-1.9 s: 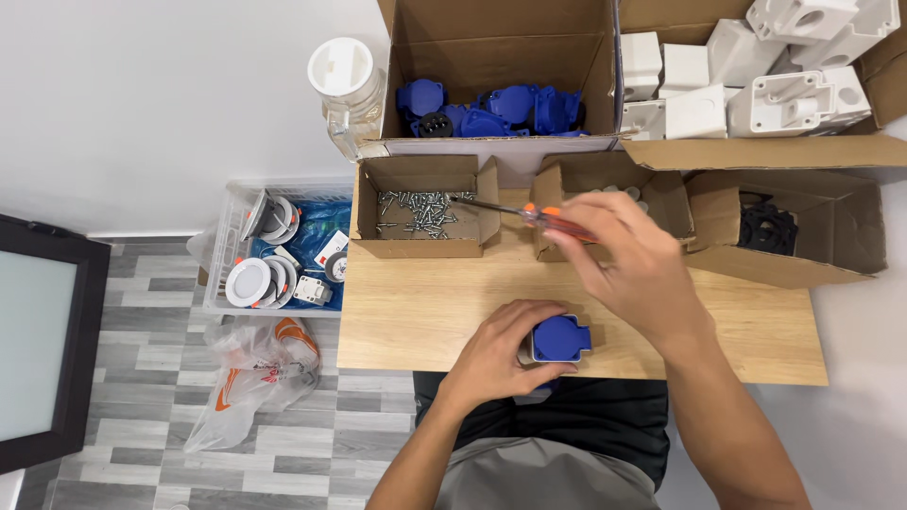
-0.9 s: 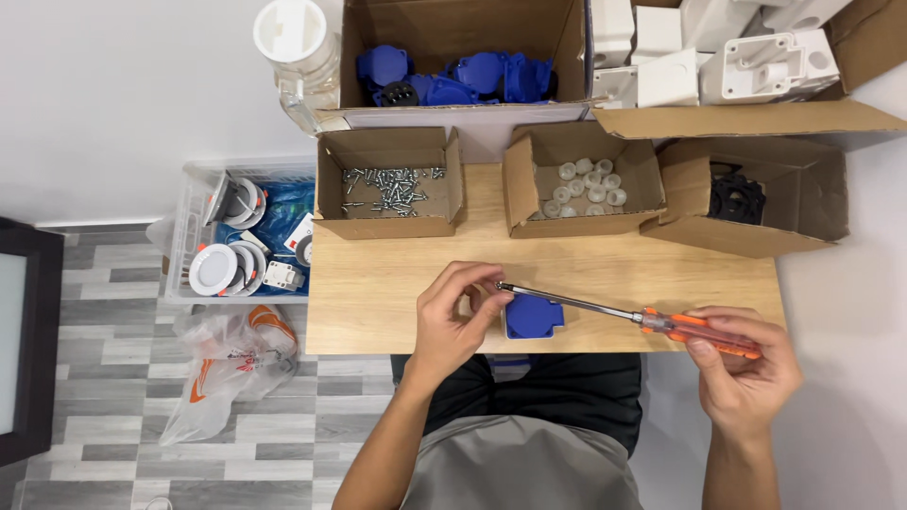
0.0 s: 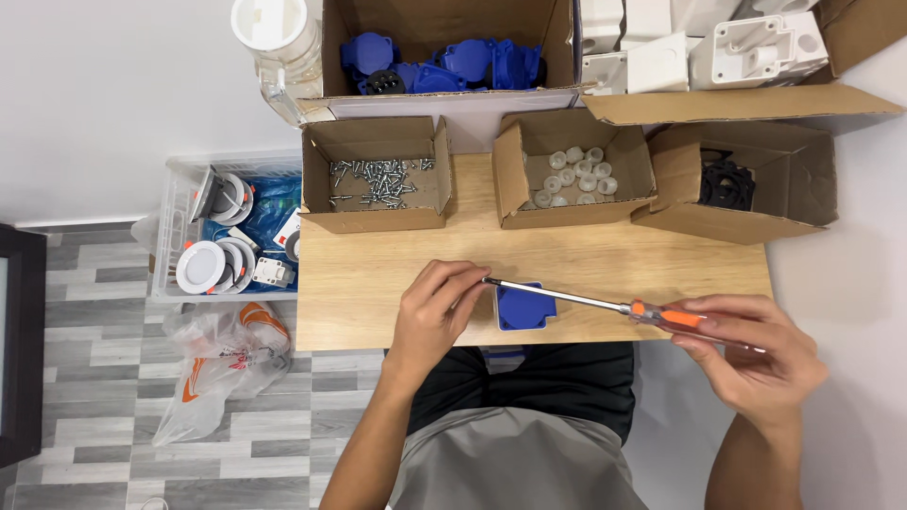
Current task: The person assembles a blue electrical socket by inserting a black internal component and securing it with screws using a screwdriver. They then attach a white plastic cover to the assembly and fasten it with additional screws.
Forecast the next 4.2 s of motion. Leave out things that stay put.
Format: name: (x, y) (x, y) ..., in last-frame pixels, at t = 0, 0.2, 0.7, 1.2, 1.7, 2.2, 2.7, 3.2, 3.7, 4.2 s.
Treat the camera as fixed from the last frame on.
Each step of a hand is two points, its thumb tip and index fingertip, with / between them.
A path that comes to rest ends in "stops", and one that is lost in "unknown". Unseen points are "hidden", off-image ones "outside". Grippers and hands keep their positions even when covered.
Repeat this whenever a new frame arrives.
orange-handled screwdriver: (643, 312) (639, 304) (641, 281) (653, 268) (680, 271) (652, 247) (619, 233) (633, 225) (629, 230) (615, 244)
small silver screw: (485, 279) (482, 280) (486, 284) (511, 290) (535, 286) (567, 281) (564, 282) (560, 283) (574, 280) hidden
left hand: (485, 282)/(486, 272) (478, 281)/(482, 271) (481, 286)/(490, 273) (511, 296)/(510, 287) (536, 297)/(531, 283) (560, 337)/(542, 269) (561, 341)/(546, 280) stops
right hand: (677, 336)/(707, 324) (682, 322)/(693, 320) (661, 303)/(730, 245) (675, 292)/(774, 196) (716, 301)/(811, 181) (632, 278)/(729, 176) (599, 271)/(650, 165) (568, 244)/(635, 144) (623, 269)/(624, 159) (547, 263)/(613, 169)

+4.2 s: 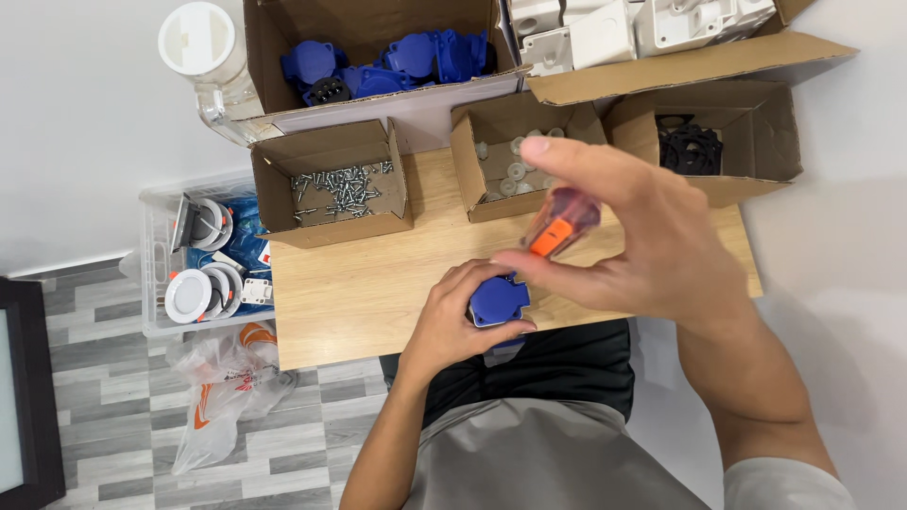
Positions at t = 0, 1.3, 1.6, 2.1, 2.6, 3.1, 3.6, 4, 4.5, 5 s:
orange-handled screwdriver: (554, 234) (556, 252) (543, 271) (565, 251) (554, 256) (558, 266) (544, 257) (557, 244) (560, 254) (556, 252)
right hand: (494, 260)/(536, 158) (498, 275)/(541, 185) (575, 290)/(534, 222) (498, 259)/(542, 181) (540, 286)/(528, 203) (488, 287)/(538, 198) (566, 273)/(534, 221) (507, 285)/(541, 188) (487, 291)/(531, 189) (530, 292)/(529, 220)

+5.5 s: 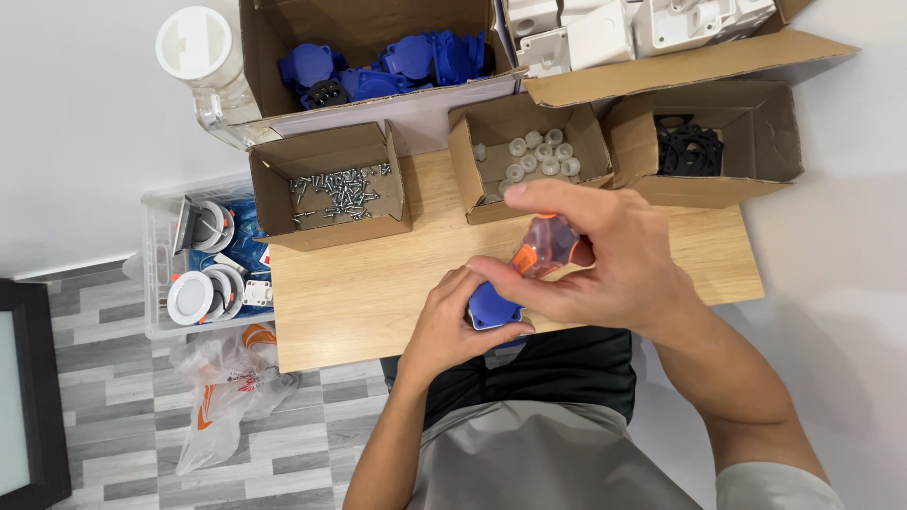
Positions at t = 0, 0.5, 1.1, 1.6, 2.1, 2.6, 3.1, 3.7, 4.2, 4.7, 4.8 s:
orange-handled screwdriver: (540, 249) (558, 264) (530, 245) (539, 237) (550, 249) (453, 163) (411, 194) (545, 228) (564, 252) (536, 231) (535, 230)
small silver screw: hidden hidden hidden hidden hidden hidden hidden (391, 206) (394, 230) (372, 207) (369, 205)
left hand: (531, 330)/(507, 281) (531, 332)/(511, 271) (531, 330)/(512, 277) (532, 331)/(511, 276) (528, 333)/(509, 277) (524, 333)/(505, 274) (524, 327)/(497, 273) (493, 313)/(472, 266) (412, 249)/(375, 224) (378, 200)/(373, 195) (371, 196)/(370, 190)
right hand: (477, 267)/(513, 202) (547, 291)/(509, 259) (488, 285)/(522, 224) (516, 279)/(538, 213) (528, 286)/(550, 205) (495, 190)/(524, 146) (410, 205)/(416, 180) (585, 243)/(610, 215) (620, 275)/(641, 243) (593, 254)/(615, 220) (591, 252)/(614, 219)

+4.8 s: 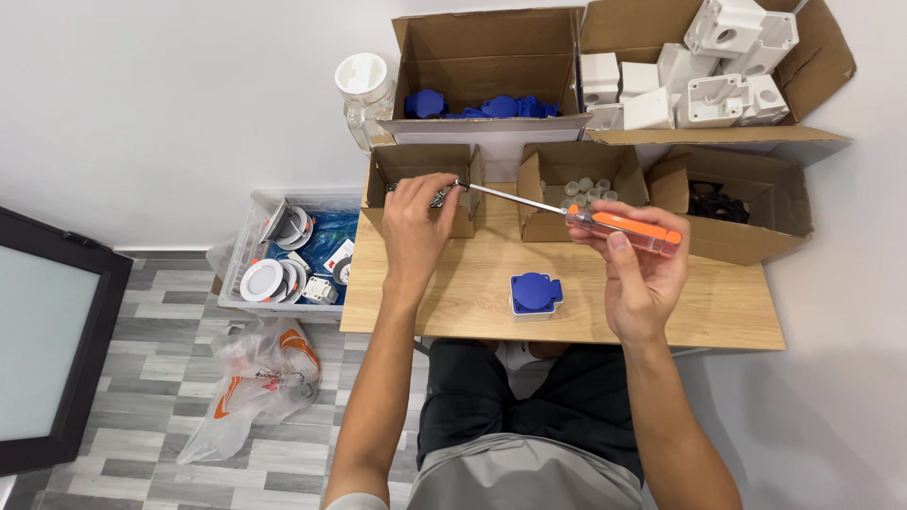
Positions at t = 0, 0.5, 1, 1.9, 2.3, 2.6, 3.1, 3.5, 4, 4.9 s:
orange-handled screwdriver: (578, 215) (582, 217) (588, 239) (629, 197) (579, 175) (541, 184) (539, 189) (532, 196) (527, 199) (530, 210)
small silver screw: (459, 183) (464, 183) (466, 194) (511, 228) (519, 219) (510, 240) (506, 247) (503, 252) hidden hidden
left hand: (457, 186)/(458, 180) (458, 186)/(463, 181) (462, 196)/(469, 190) (510, 241)/(510, 235) (514, 229)/(503, 201) (513, 231)/(493, 174) (516, 215)/(495, 156) (500, 218)/(497, 172) (527, 252)/(514, 216) (524, 239)/(533, 240)
right hand: (619, 235)/(639, 214) (619, 235)/(643, 213) (621, 264)/(650, 240) (647, 212)/(653, 167) (566, 197)/(585, 154) (522, 203)/(536, 173) (518, 212)/(535, 186) (512, 216)/(525, 182) (501, 240)/(528, 181) (530, 321)/(530, 269)

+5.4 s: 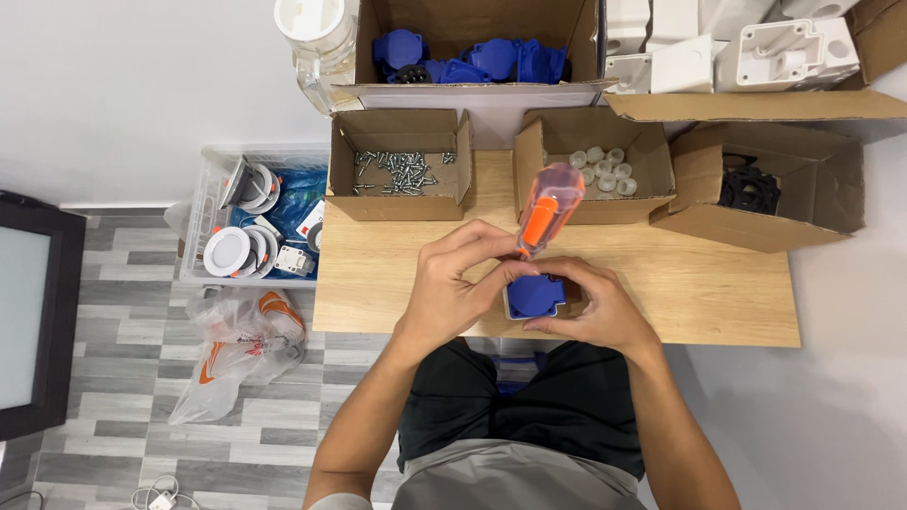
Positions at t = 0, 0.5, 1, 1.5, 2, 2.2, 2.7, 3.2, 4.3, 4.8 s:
left hand: (531, 261)/(532, 253) (524, 258)/(538, 260) (537, 265)/(532, 256) (527, 263)/(541, 263) (536, 270)/(540, 258) (534, 270)/(535, 261) (524, 263)/(540, 266) (540, 275)/(537, 266) (526, 263)/(550, 255) (530, 267)/(531, 254)

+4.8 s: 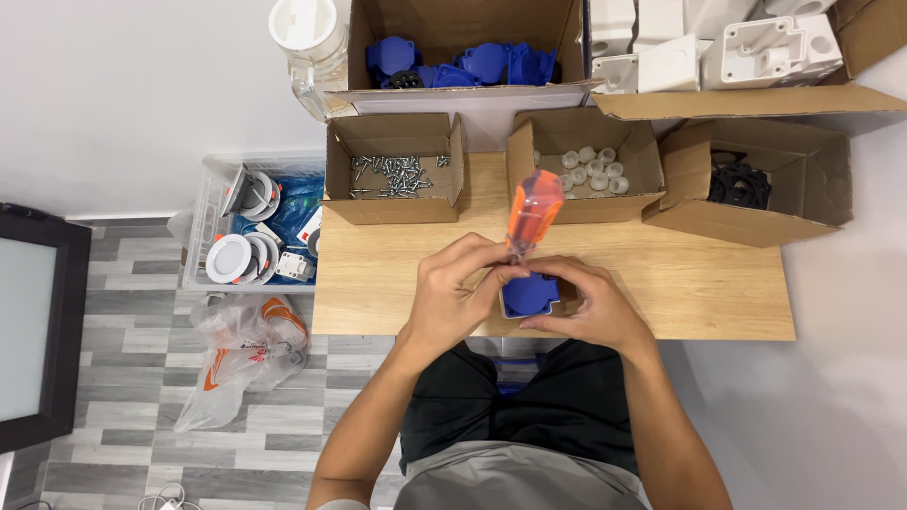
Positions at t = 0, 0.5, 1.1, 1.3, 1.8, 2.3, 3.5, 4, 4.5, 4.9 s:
orange-handled screwdriver: (530, 224) (528, 219) (519, 215) (507, 213) (500, 221) (334, 150) (340, 180) (322, 225) (400, 301) (422, 313)
small silver screw: hidden hidden hidden hidden hidden hidden (437, 168) (474, 200) (546, 292) (562, 311)
left hand: (522, 266)/(522, 253) (524, 258)/(535, 269) (527, 260)/(533, 248) (520, 254)/(494, 196) (516, 247)/(482, 188) (389, 138)/(206, 127) (371, 170)/(220, 159) (358, 205)/(177, 219) (429, 293)/(284, 286) (440, 309)/(335, 288)
right hand: (524, 326)/(524, 269) (524, 326)/(525, 265) (522, 318)/(522, 261) (526, 319)/(525, 266) (522, 316)/(525, 263) (520, 318)/(523, 261) (520, 318)/(523, 262) (519, 320)/(527, 259) (545, 303)/(564, 271) (550, 318)/(564, 306)

